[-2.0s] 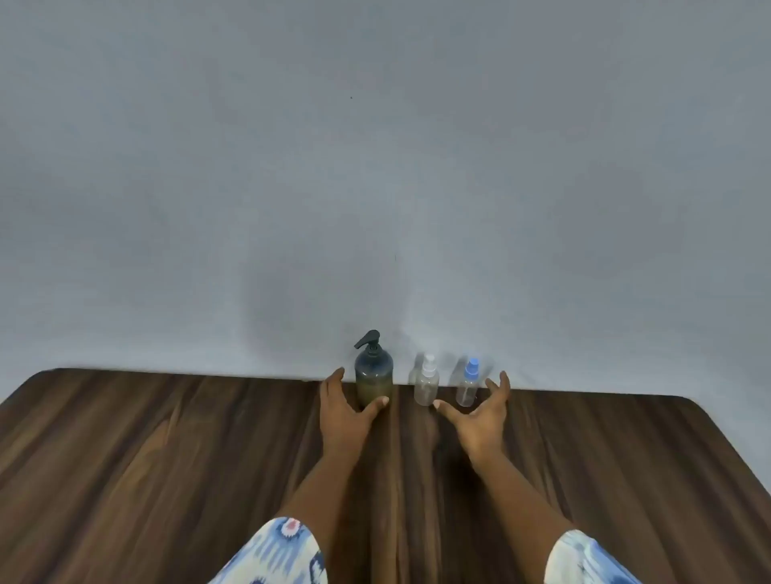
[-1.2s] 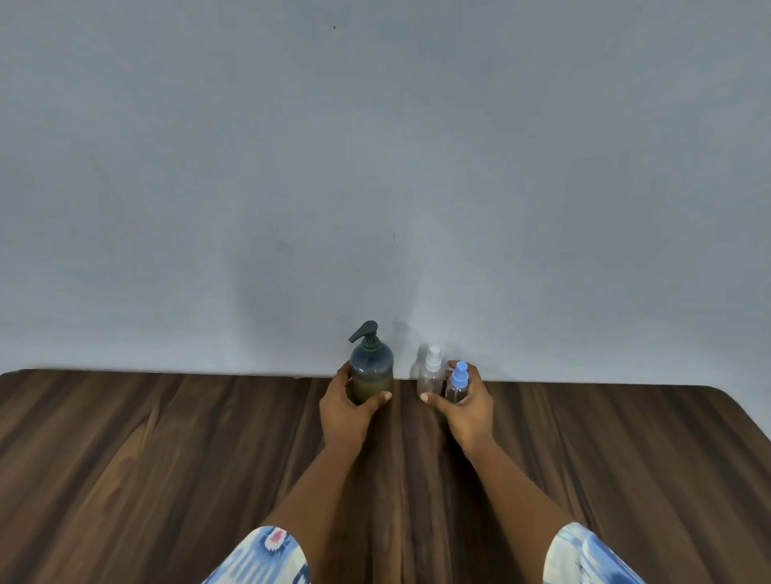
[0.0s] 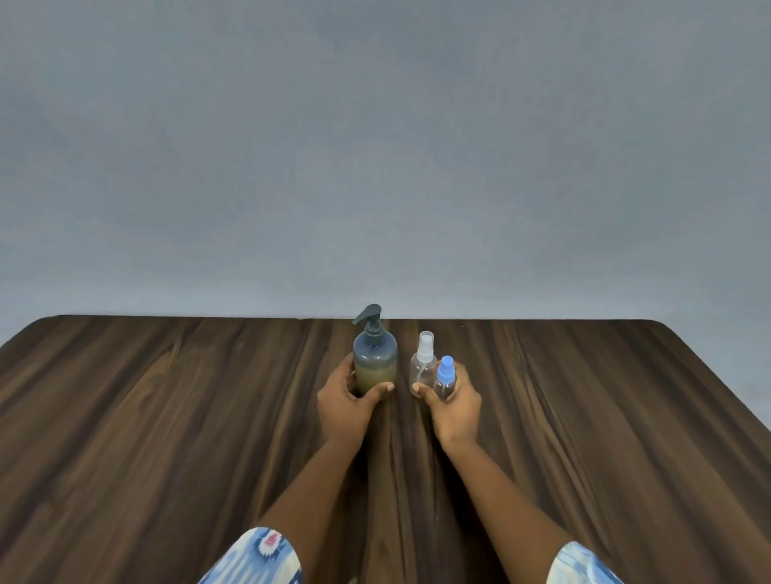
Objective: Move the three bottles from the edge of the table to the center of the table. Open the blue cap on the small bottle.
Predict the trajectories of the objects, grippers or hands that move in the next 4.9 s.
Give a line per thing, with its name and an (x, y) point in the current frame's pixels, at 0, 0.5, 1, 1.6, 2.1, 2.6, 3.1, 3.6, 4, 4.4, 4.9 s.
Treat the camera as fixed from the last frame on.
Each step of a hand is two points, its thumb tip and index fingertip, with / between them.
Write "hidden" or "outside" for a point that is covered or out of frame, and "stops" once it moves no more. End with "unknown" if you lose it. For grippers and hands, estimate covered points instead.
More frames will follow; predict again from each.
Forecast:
large pump dispenser bottle: (375, 358) (367, 453) outside outside outside outside outside hidden hidden hidden hidden
small clear spray bottle with white cap: (423, 366) (440, 475) outside outside outside hidden hidden hidden hidden hidden hidden
small clear bottle for blue cap: (443, 388) (459, 451) outside outside outside outside outside outside outside outside outside
blue spray cap with dip tube: (446, 368) (463, 423) (492, 578) outside outside outside outside outside outside outside outside
left hand: (390, 388)/(359, 356) (389, 463)/(349, 425) outside/(339, 569) outside outside outside outside outside outside outside outside
right hand: (415, 387)/(435, 370) (430, 457)/(459, 431) outside/(496, 583) outside outside outside outside outside outside outside outside

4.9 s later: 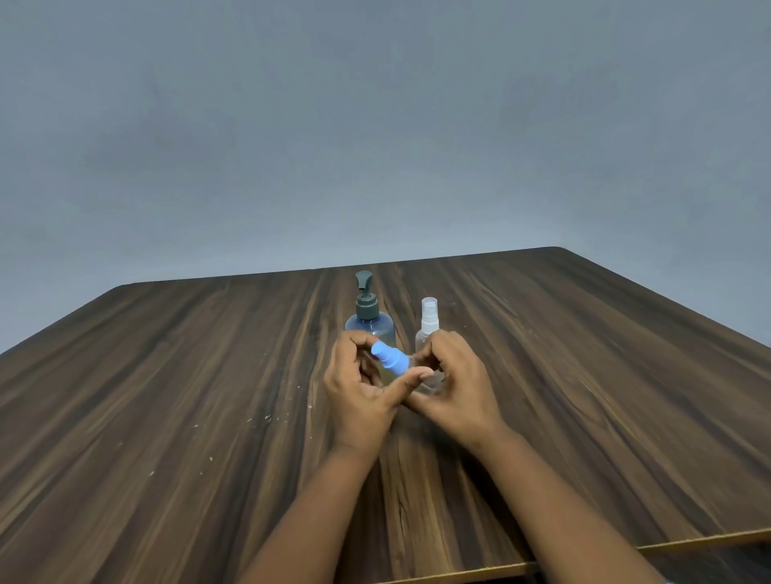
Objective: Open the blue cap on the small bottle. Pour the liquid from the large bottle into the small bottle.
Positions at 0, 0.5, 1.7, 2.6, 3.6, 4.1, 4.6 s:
small clear bottle for blue cap: (424, 378) (437, 364) (476, 336) (486, 338) (483, 349) (467, 329) (414, 333)
blue spray cap with dip tube: (390, 358) (405, 348) (383, 350) (468, 343) (461, 380) (453, 373) (453, 373)
left hand: (431, 361)/(383, 342) (409, 362)/(404, 321) (379, 342)/(377, 368) (389, 349)/(380, 336) (348, 343)/(343, 329) (382, 338)/(354, 257) (414, 353)/(363, 276)
right hand: (398, 380)/(424, 370) (411, 361)/(436, 353) (464, 341)/(476, 325) (451, 344)/(483, 337) (447, 351)/(480, 342) (458, 340)/(475, 322) (413, 349)/(423, 318)

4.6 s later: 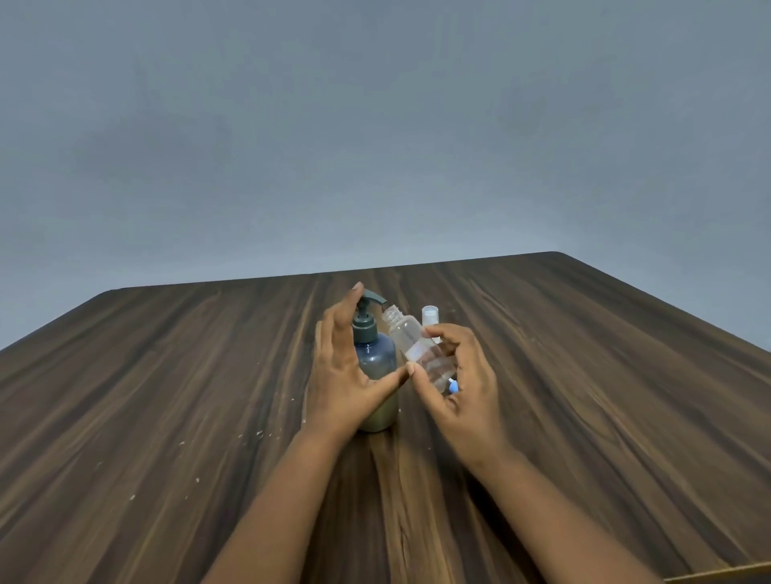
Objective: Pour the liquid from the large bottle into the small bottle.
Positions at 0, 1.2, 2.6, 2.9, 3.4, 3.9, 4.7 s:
left hand: (416, 365)/(361, 284) (420, 357)/(358, 282) (405, 345)/(359, 288) stops
right hand: (415, 362)/(426, 329) (411, 364)/(433, 312) (415, 362)/(430, 335) stops

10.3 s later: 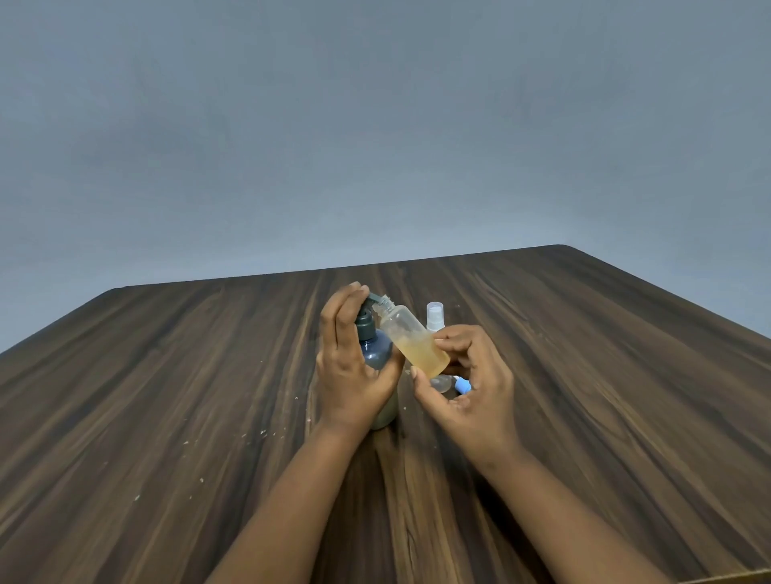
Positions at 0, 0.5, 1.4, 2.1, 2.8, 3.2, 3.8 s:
right hand: (415, 365)/(435, 343) (405, 371)/(439, 337) (409, 372)/(443, 327) stops

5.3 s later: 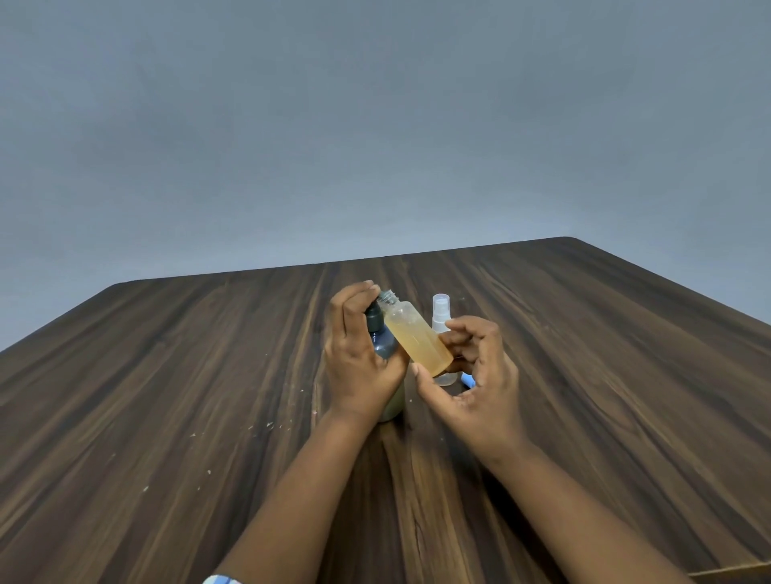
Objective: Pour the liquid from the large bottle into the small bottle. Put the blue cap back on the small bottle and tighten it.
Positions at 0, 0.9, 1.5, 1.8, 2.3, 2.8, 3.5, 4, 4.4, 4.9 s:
small clear bottle for blue cap: (417, 337) (417, 337) (416, 338) (416, 337) (414, 336) (413, 335) (426, 329) (440, 351) (457, 370) (459, 378)
blue spray cap with dip tube: (469, 380) (469, 380) (469, 380) (469, 380) (469, 380) (469, 380) (473, 379) (475, 378) (523, 331) (577, 330)
left hand: (410, 330)/(375, 286) (409, 331)/(374, 283) (408, 329)/(371, 279) (409, 331)/(375, 283) (409, 331)/(371, 283) (410, 333)/(367, 275) (451, 333)/(405, 309) (470, 350)/(444, 339) (479, 371)/(459, 356) (479, 387)/(461, 371)
right hand: (413, 366)/(447, 319) (414, 368)/(446, 320) (414, 366)/(445, 321) (413, 367)/(445, 320) (412, 367)/(444, 322) (415, 364)/(447, 319) (424, 361)/(464, 328) (457, 372)/(483, 353) (509, 333)/(517, 323) (567, 323)/(589, 293)

